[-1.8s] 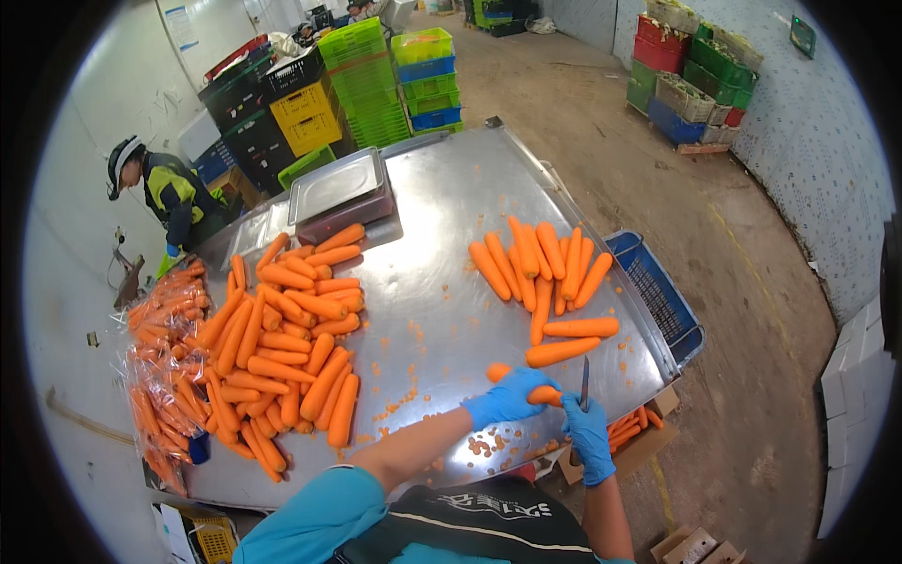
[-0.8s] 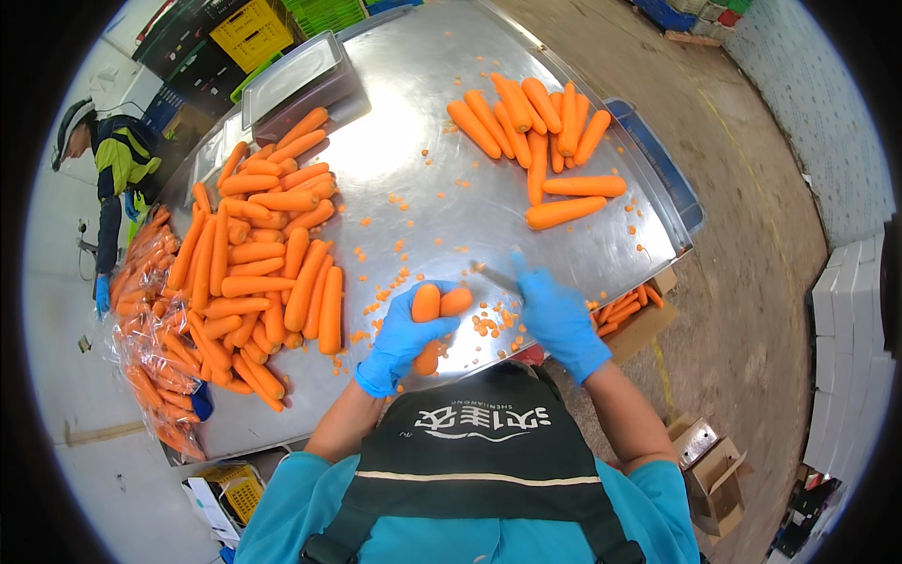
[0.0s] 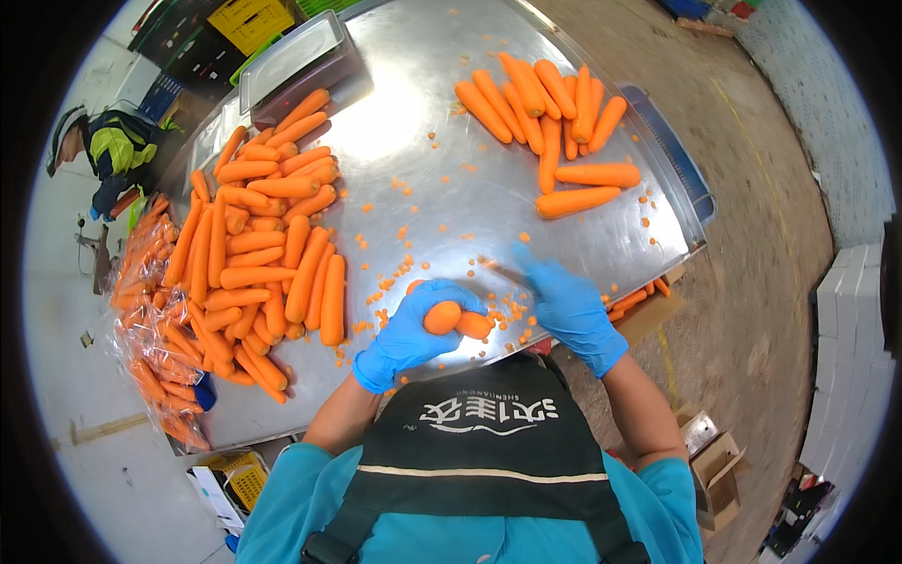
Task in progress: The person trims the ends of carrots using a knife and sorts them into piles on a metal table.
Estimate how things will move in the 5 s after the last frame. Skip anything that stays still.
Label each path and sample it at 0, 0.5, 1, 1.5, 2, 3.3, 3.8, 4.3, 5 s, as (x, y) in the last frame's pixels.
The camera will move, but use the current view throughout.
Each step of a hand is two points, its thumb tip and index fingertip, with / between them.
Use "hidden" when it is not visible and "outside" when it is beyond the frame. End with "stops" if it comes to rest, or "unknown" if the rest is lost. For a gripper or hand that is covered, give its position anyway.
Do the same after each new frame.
small knife: (510, 275) (493, 274) (515, 302) (511, 303) (639, 184) hidden (607, 209) (572, 239) (446, 307)
pair of carrots: (455, 320) (395, 281) (149, 288) hidden hidden hidden hidden hidden hidden
pair of carrots: hidden hidden hidden hidden hidden (463, 142) (469, 158) (416, 139) (352, 285)
carrot: hidden hidden hidden hidden hidden (472, 221) (430, 258) stops
carrot: hidden hidden hidden hidden hidden (479, 187) (473, 238) stops
carrot: hidden hidden hidden hidden hidden (545, 134) (568, 137) stops
left hand: (456, 335)/(471, 309) (355, 263)/(371, 245) (159, 288)/(150, 278) (173, 293)/(180, 286) (413, 131)/(397, 107) (482, 234)/(445, 193) (462, 164)/(482, 141) (436, 162)/(425, 134) (336, 287)/(374, 244)
right hand: (531, 295)/(514, 256) (505, 299)/(492, 263) (533, 313)/(503, 283) (527, 321)/(511, 291) (624, 184)/(627, 180) (528, 147)/(529, 127) (593, 218)/(589, 205) (551, 249)/(546, 234) (429, 318)/(434, 288)

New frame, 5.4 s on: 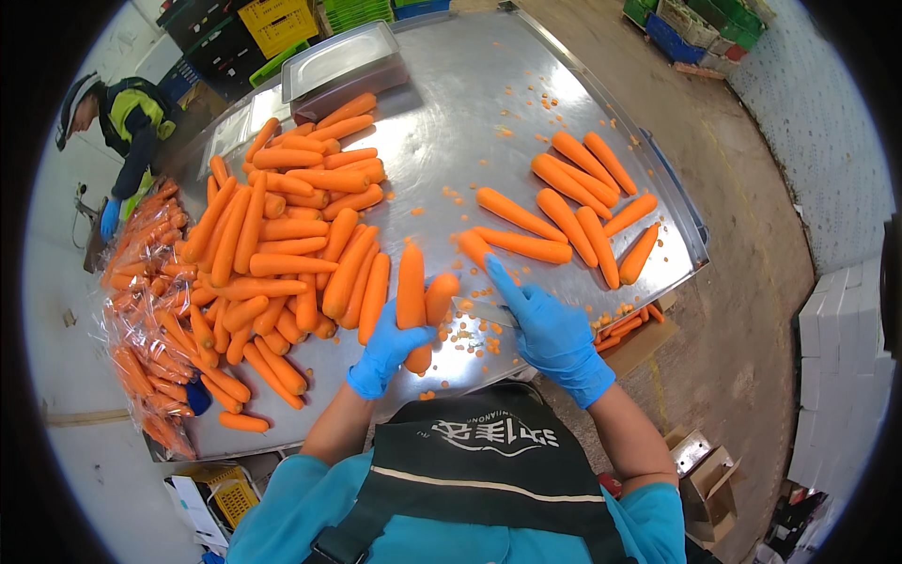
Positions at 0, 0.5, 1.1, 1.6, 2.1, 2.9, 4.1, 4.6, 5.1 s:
small knife: (490, 312) (509, 307) (500, 317) (523, 297) (491, 312) (394, 327) hidden hidden hidden
pair of carrots: (423, 299) (453, 308) (458, 324) (417, 298) (381, 316) (363, 322) hidden hidden hidden
carrot: (476, 252) (476, 252) (476, 252) (476, 252) (476, 252) (476, 252) (476, 252) (496, 268) (459, 264)
left hand: (433, 330)/(435, 290) (458, 339)/(460, 295) (459, 347)/(474, 293) (387, 284)/(409, 256) (339, 307)/(373, 277) (378, 318)/(370, 304) (197, 297)/(199, 289) (469, 285)/(489, 256) (467, 283)/(466, 260)
right hand: (516, 317)/(496, 262) (539, 309)/(521, 259) (526, 317)/(502, 264) (517, 307)/(506, 273) (488, 321)/(466, 280) (428, 312)/(394, 267) (509, 315)/(506, 291) (562, 293)/(561, 276) (529, 268)/(535, 252)

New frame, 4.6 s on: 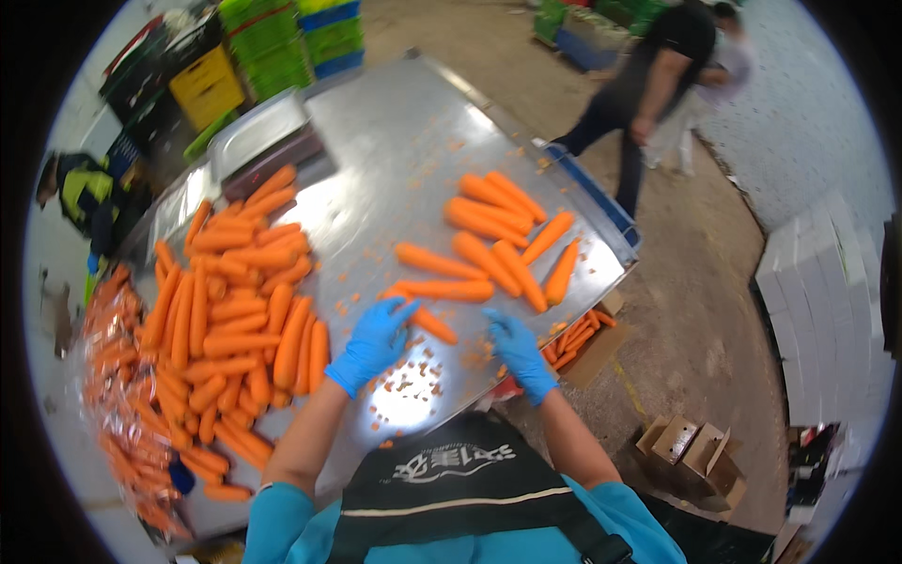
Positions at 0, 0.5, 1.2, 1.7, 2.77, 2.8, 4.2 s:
small knife: hidden hidden hidden (420, 351) (449, 317) (451, 316) (560, 379)
carrot: (421, 317) (390, 319) (360, 369) (370, 370) (381, 377) (370, 372) (377, 382)
carrot: (445, 290) (433, 286) (369, 350) (388, 349) (402, 362) (392, 357) (516, 347)
left hand: (400, 338)/(412, 307) (400, 335)/(396, 314) (359, 340)/(360, 314) (397, 371)/(393, 334) (395, 376)/(393, 336) (388, 373)/(385, 333) (341, 327)/(373, 317)
right hand: (492, 327)/(488, 311) (458, 309)/(461, 293) (414, 364)/(406, 352) (443, 348)/(417, 306) (461, 332)/(436, 296) (461, 331)/(436, 296) (536, 382)/(520, 372)

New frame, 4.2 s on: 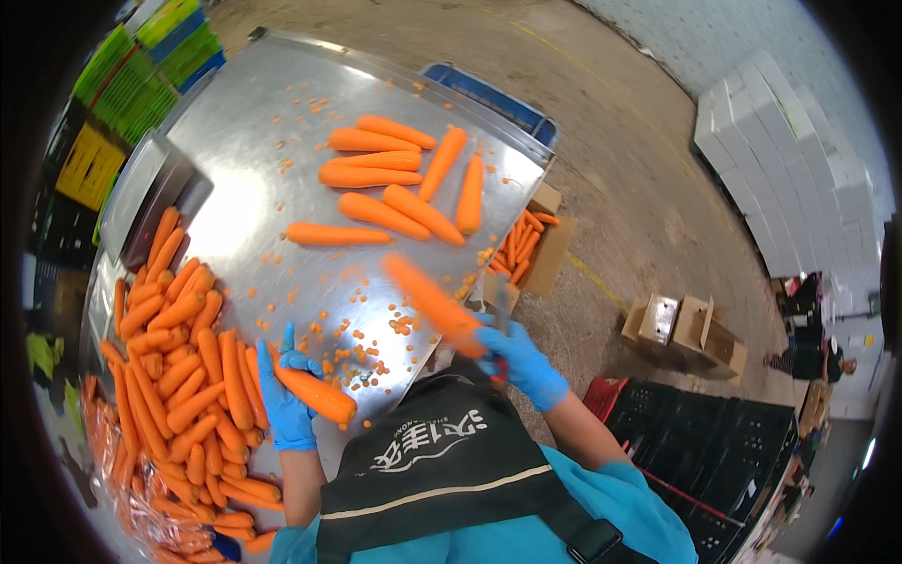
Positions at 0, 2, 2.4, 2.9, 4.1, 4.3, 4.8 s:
small knife: (502, 317) (562, 363) (530, 348) (453, 311) (380, 302) (397, 302) (526, 319)
carrot: (337, 234) (396, 243) (396, 256) (322, 340) (325, 383) (327, 372) (281, 384)
carrot: (382, 216) (404, 229) (404, 240) (331, 319) (338, 355) (336, 345) (283, 357)
left hand: (260, 350)/(288, 323) (376, 235)/(386, 206) (388, 255)/(397, 241) (329, 325)/(334, 290) (345, 384)/(332, 343) (345, 375)/(331, 332) (295, 378)/(273, 338)
right hand: (474, 331)/(458, 321) (552, 366)/(543, 367) (548, 360)/(540, 357) (450, 309)/(436, 281) (403, 319)/(385, 286) (418, 321)/(400, 288) (516, 327)/(504, 296)

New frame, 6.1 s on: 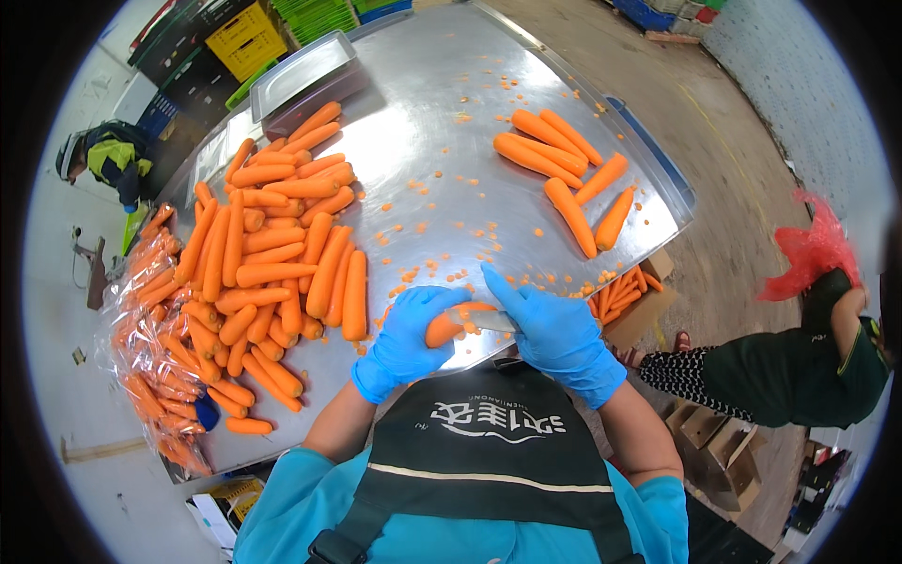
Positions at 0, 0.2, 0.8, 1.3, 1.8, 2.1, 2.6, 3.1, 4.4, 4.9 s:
small knife: (493, 320) (481, 320) (515, 270) (467, 294) (540, 296) (546, 305) (549, 308) (562, 321) (596, 243) (556, 273)
carrot: (443, 329) (436, 326) (378, 308) (365, 313) (192, 334) (207, 316) hidden hidden hidden hidden
carrot: (474, 312) (466, 307) (392, 282) (376, 290) (193, 315) hidden hidden hidden hidden hidden
carrot: (571, 216) (571, 216) (571, 216) (571, 216) (571, 216) (571, 216) (571, 216) (571, 216) (503, 254) (470, 281)
carrot: (615, 219) (615, 219) (615, 219) (615, 219) (615, 219) (615, 219) (615, 219) (615, 219) (579, 230) (492, 253)
left hand: (448, 342)/(467, 297) (446, 339)/(459, 291) (364, 279)/(382, 254) (336, 289)/(358, 265) (170, 309)/(173, 304) (191, 306)/(193, 300) (204, 286)/(193, 279) (250, 255)/(246, 263) (497, 223)/(509, 227) (486, 253)/(498, 232)
right hand: (508, 319)/(489, 268) (502, 315)/(478, 265) (523, 288)/(504, 253) (479, 297)/(451, 264) (541, 306)/(524, 278) (549, 317)/(531, 291) (554, 321)/(534, 295) (560, 332)/(548, 305) (575, 249)/(577, 237) (545, 274)/(543, 252)

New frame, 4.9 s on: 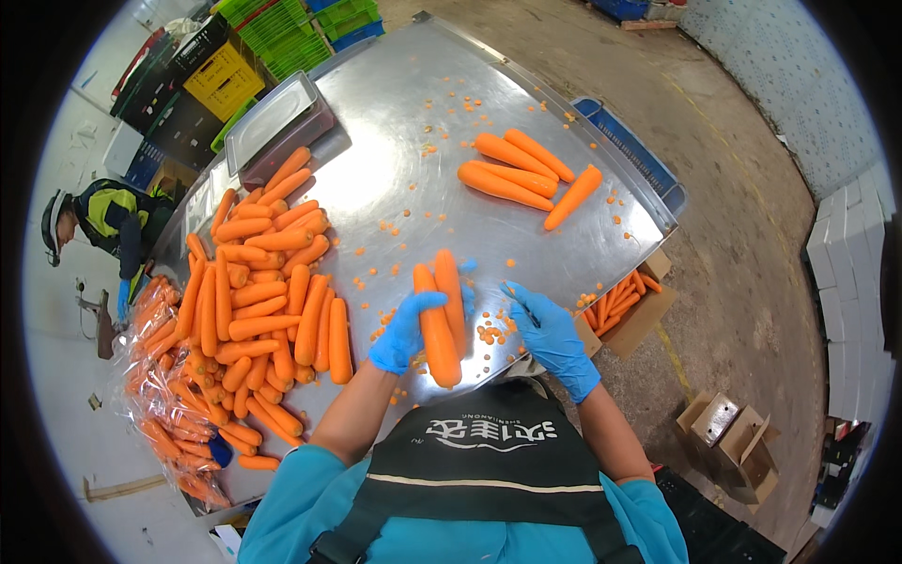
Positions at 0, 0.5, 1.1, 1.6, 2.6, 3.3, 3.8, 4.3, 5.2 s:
small knife: (523, 307) (646, 362) (504, 329) (542, 288) (580, 248) (585, 303) (630, 289) (653, 341) (616, 341)
carrot: (435, 327) (467, 336) (485, 315) (432, 316) hidden hidden hidden hidden hidden
carrot: (451, 299) (608, 358) hidden hidden hidden hidden hidden hidden hidden
carrot: (572, 197) (572, 197) (572, 197) (572, 197) (572, 197) (575, 213) (620, 269) (658, 291) (658, 291)
pair of carrots: (507, 183) (507, 183) (507, 183) (507, 183) (507, 183) (507, 183) (507, 183) (494, 189) (462, 252)
left hand: (446, 300)/(462, 271) (485, 319)/(496, 307) (488, 334)/(493, 311) (443, 324)/(442, 307) (226, 282)/(204, 266) (561, 245)/(555, 237) (591, 315)/(595, 283) (494, 204)/(519, 171) (474, 240)/(451, 208)
right hand: (510, 310)/(508, 287) (614, 351)/(623, 324) (530, 334)/(518, 282) (555, 315)/(548, 273) (561, 266)/(555, 265) (595, 293)/(585, 283) (612, 290)/(609, 283) (644, 332)/(637, 335) (604, 348)/(597, 343)

